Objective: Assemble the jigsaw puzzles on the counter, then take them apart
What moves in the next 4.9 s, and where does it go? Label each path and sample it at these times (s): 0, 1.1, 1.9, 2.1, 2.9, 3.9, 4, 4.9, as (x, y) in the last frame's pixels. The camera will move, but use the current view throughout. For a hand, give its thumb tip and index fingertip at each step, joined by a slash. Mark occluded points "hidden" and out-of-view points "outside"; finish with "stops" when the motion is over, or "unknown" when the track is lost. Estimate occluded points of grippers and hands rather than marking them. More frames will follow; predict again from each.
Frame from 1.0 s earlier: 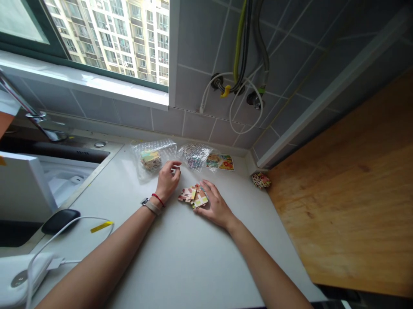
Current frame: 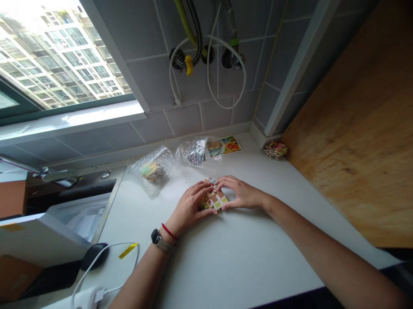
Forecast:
brown, green and cream puzzle piece: hidden (214, 207) (213, 209) (212, 206) (234, 236) stops
brown and yellow corner puzzle piece: (218, 200) (227, 192) (237, 182) stops
yellow, cream and brown puzzle piece: hidden hidden hidden hidden (213, 217) (221, 187) (221, 186) (221, 183)
left hand: (218, 212)/(216, 188) (209, 202)/(216, 189) (203, 197)/(210, 182) (199, 197)/(206, 182) (200, 193)/(206, 188) (201, 193)/(209, 189) (204, 196)/(210, 190) (223, 219)/(224, 209)
right hand: (221, 212)/(216, 195) (223, 195)/(214, 187) (217, 214)/(206, 190) (216, 209)/(208, 195) (219, 223)/(210, 207) (218, 226)/(216, 211) (220, 224)/(219, 210) (236, 203)/(231, 192)

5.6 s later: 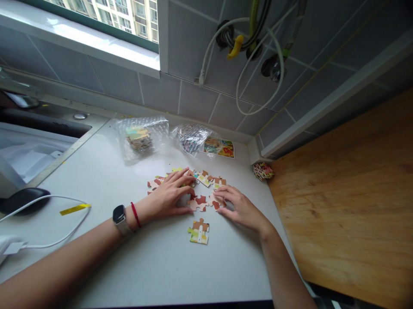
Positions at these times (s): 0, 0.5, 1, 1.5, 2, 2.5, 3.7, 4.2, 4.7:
yellow, cream and brown puzzle piece: (205, 179) (205, 179) (213, 185) stops
pink puzzle piece with red patch: (217, 203) (217, 213) (234, 213) stops
red, pink and yellow edge puzzle piece: hidden hidden hidden (161, 186) (159, 193) (161, 199) stops
brown and green striped puzzle piece: hidden hidden (172, 177) (172, 177) (172, 177) hidden (164, 161) (164, 166) (159, 169)
lime green and brown puzzle piece: hidden hidden hidden (175, 171) (175, 171) hidden (170, 158) (174, 159) (176, 166)
left hand: (193, 211)/(194, 197) (192, 199)/(196, 182) (162, 168)/(174, 161) (151, 160)/(159, 152) (166, 163)/(168, 165) (177, 171)/(180, 173) (172, 165)/(172, 156) (176, 170)/(176, 152) (166, 167)/(169, 161)
right hand: (217, 209)/(211, 195) (209, 192)/(208, 180) (214, 190)/(212, 180) (207, 201)/(221, 213) (202, 207)/(202, 196) (200, 209)/(199, 202) (188, 227)/(184, 199) (196, 209)/(194, 190) (198, 211)/(197, 198)

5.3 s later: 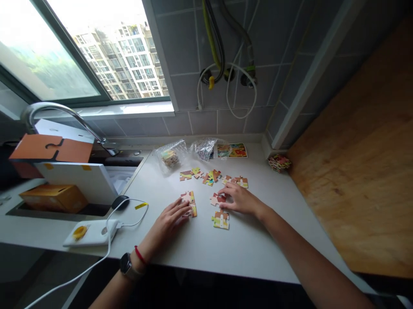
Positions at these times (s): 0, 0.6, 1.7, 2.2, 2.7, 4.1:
red, pink and yellow edge puzzle piece: (190, 210) (168, 194) (206, 194) (245, 201) (243, 199) (228, 198)
left hand: (186, 217)/(192, 208) (164, 198)/(165, 191) (201, 200)/(203, 187) (243, 206)/(243, 195) (216, 202)/(217, 185) (217, 202)/(217, 196)
right hand: (220, 205)/(218, 196) (221, 207)/(219, 197) (251, 164)/(247, 171) (248, 165)/(245, 171) (243, 207)/(244, 195) (224, 192)/(224, 192)

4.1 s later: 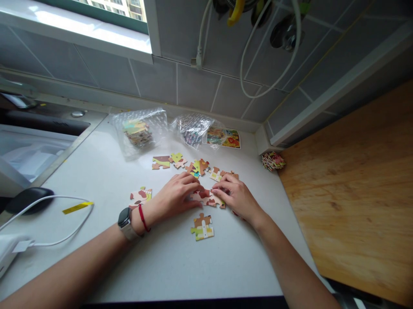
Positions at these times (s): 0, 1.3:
right hand: (213, 190)/(211, 191) (219, 208)/(215, 192)

